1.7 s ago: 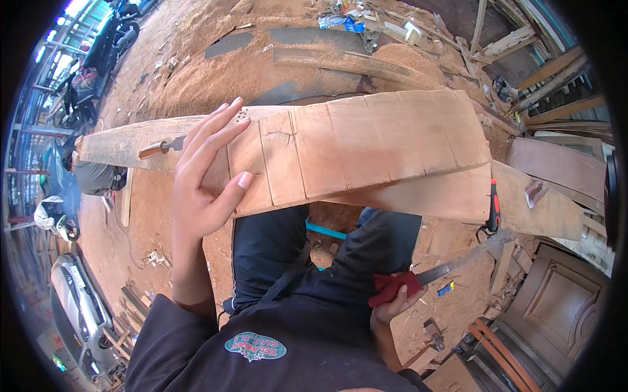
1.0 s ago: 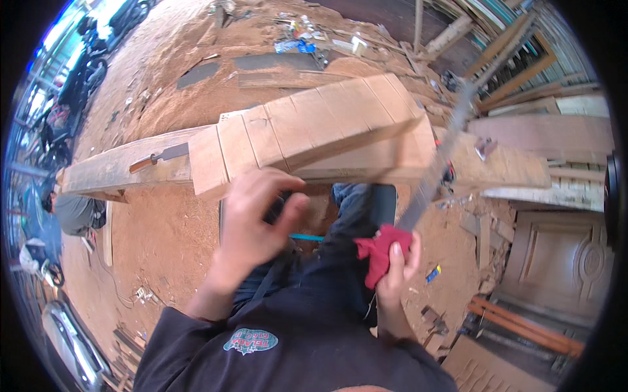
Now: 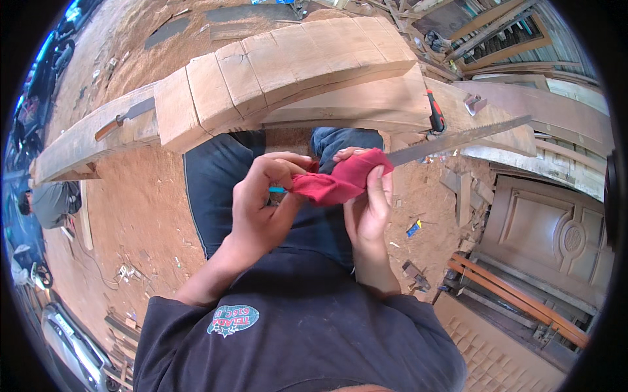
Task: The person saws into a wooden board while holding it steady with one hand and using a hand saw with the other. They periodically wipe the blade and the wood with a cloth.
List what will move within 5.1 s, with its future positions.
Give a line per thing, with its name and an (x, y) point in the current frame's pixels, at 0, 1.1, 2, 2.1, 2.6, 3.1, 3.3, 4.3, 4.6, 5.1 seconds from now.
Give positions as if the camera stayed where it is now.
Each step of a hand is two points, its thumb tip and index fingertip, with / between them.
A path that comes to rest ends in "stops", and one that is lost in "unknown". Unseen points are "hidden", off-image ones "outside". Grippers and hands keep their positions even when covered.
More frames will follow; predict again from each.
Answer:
hand saw: (422, 150) (429, 153) (422, 154) (428, 162) (416, 157) (422, 161) (431, 168) (426, 203) (424, 184) (408, 183)
red cloth: (343, 179) (368, 197) (364, 173) (371, 180) (364, 180) (372, 181) (377, 182) (372, 190) (371, 190) (363, 197)
left hand: (313, 186)/(295, 179) (355, 177)/(349, 167) (354, 200)/(356, 170) (357, 205)/(360, 177) (349, 204)/(348, 178) (352, 206)/(347, 155) (344, 208)/(335, 157) (340, 168)/(326, 146) (352, 190)/(333, 139) (361, 214)/(338, 156)
right hand: (380, 165)/(356, 149) (417, 182)/(374, 169) (370, 191)/(367, 133) (358, 194)/(356, 136) (340, 186)/(340, 148) (348, 182)/(347, 161) (362, 180)/(362, 164) (360, 179)/(358, 173) (349, 190)/(346, 179) (344, 202)/(342, 157)

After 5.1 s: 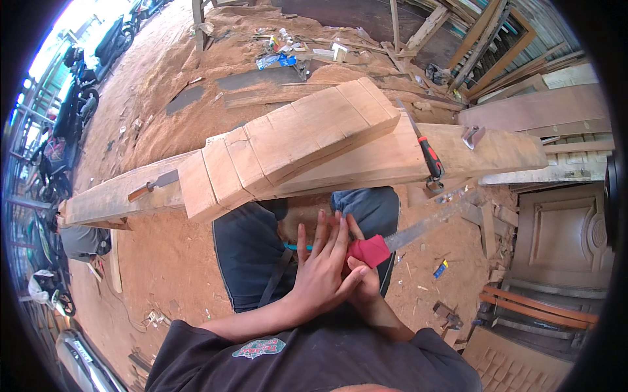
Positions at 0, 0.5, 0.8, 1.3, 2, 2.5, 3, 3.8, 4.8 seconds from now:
hand saw: (408, 234) (412, 227) (385, 199) (345, 174) (350, 165) (351, 170) (349, 169) (337, 159) (325, 147)
red cloth: (367, 253) (376, 249) (364, 263) (369, 241) (379, 232) (381, 241) (377, 234) (363, 215) (353, 203)
left hand: (366, 269)/(341, 219) (368, 265)/(350, 217) (324, 233)/(304, 177) (278, 172)/(248, 133) (309, 163)/(263, 117) (307, 165)/(263, 117) (307, 164)/(263, 117) (303, 169)/(260, 117) (303, 169)/(260, 116)
right hand: (349, 259)/(348, 218) (351, 254)/(349, 238) (357, 254)/(348, 264) (359, 227)/(366, 194) (372, 216)/(369, 173) (374, 220)/(368, 172) (371, 214)/(364, 168) (360, 208)/(347, 154) (350, 192)/(336, 143)

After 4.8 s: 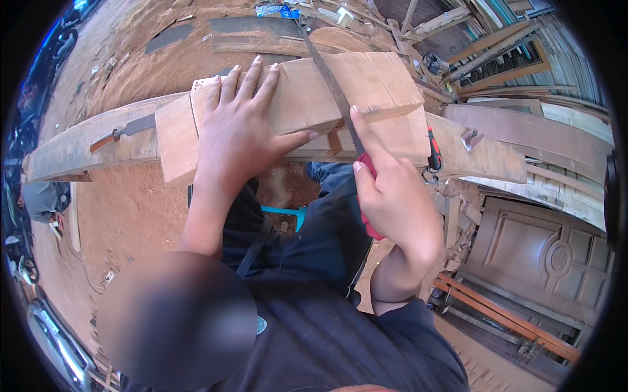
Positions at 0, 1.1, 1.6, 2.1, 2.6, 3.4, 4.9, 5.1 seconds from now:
hand saw: (347, 118) (360, 131) (369, 149) (380, 158) (369, 155) (349, 175) (336, 152) (321, 130)
red cloth: (367, 186) (375, 195) (389, 229) (401, 244) (389, 239) (380, 262) (363, 237) (346, 201)
left hand: (310, 135)/(273, 64) (305, 134)/(269, 62) (308, 134)/(269, 62) (303, 138)/(253, 55) (254, 148)/(213, 76) (257, 149)/(215, 76) (254, 148)/(216, 75) (250, 151)/(213, 78)
right hand: (365, 173)/(360, 116) (378, 198)/(372, 134) (381, 215)/(382, 149) (393, 230)/(396, 170) (375, 244)/(390, 176) (372, 249)/(367, 190) (357, 234)/(351, 160) (342, 208)/(334, 135)

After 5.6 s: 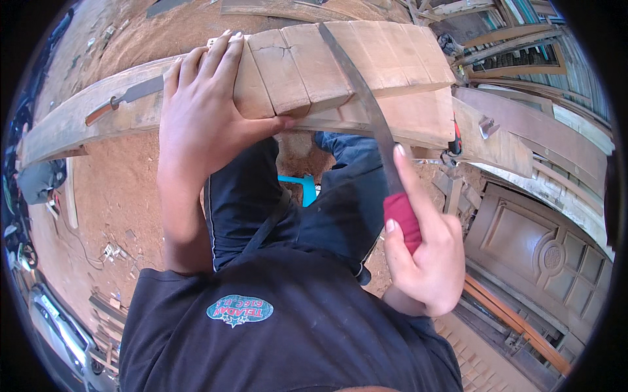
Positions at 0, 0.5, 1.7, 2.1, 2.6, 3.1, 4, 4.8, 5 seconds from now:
hand saw: (381, 130) (354, 84) (361, 94) (370, 114) (375, 115) (366, 118) (371, 117) (359, 87) (383, 127)
red cloth: (402, 221) (368, 158) (374, 161) (387, 201) (384, 202) (383, 203) (390, 202) (380, 163) (409, 216)
curved wooden board with saw cuts: (311, 70) (315, 65) (318, 61) (317, 59) (317, 59) (316, 57) hidden (315, 59) (311, 63)
left hand: (269, 113)/(234, 33) (268, 111)/(235, 32) (266, 112)/(227, 32) (265, 111)/(224, 33) (262, 111)/(218, 35) (267, 108)/(225, 32) unknown
right hand: (390, 216)/(394, 136) (366, 173)/(364, 100) (377, 178)/(375, 100) (386, 203)/(386, 125) (387, 205)/(389, 131) (385, 207)/(384, 130) (390, 205)/(389, 130) (382, 178)/(378, 103) (399, 210)/(396, 131)

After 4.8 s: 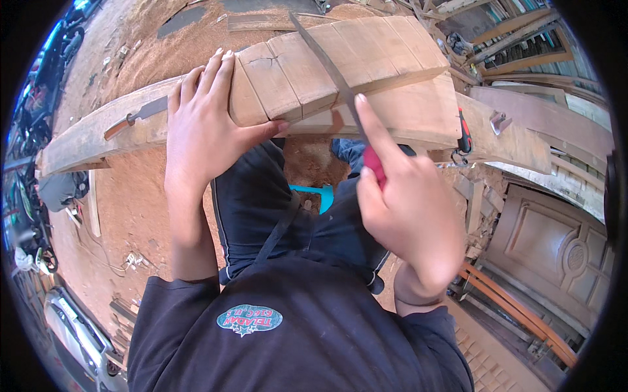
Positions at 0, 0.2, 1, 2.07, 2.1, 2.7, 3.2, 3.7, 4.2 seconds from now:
hand saw: (346, 93) (371, 130) (358, 110) (335, 74) (331, 69) (363, 112) (346, 88) (348, 95) (368, 117)
red cloth: (374, 167) (403, 219) (386, 186) (366, 151) (364, 144) (397, 202) (376, 169) (380, 179) (398, 217)
curved wooden board with saw cuts: (306, 71) (301, 75) hidden (297, 72) (295, 73) (287, 77) stops
right hand: (377, 182)/(368, 107) (394, 213)/(384, 133) (382, 191)/(372, 109) (365, 153)/(350, 74) (366, 155)/(350, 77) (387, 196)/(378, 113) (378, 181)/(366, 98) (377, 179)/(370, 97) (388, 209)/(384, 129)

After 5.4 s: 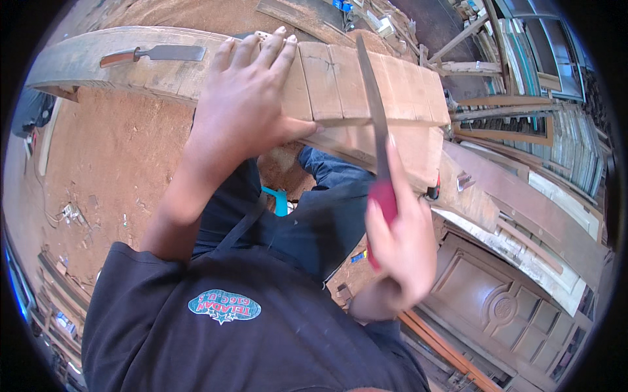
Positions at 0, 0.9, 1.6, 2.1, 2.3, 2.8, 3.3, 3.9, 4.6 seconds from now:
hand saw: (380, 127) (407, 174) (364, 156) (367, 148) (366, 163) (351, 170) (360, 182) (404, 179) (386, 182)
red cloth: (382, 206) (374, 233) (352, 228) (351, 226) (353, 233) (354, 240) (363, 250) (384, 238) (331, 231)
left hand: (305, 118)/(289, 36) (286, 121)/(278, 33) (175, 62)/(183, 20) outside outside outside outside (286, 223)/(278, 236) (331, 262)/(330, 224)
right hand: (376, 202)/(394, 138) (382, 220)/(388, 199) (371, 206)/(344, 189) (367, 202)/(342, 188) (375, 207)/(351, 190) (373, 219)/(345, 204) (382, 218)/(351, 210) (374, 231)/(391, 207) (353, 229)/(350, 206)

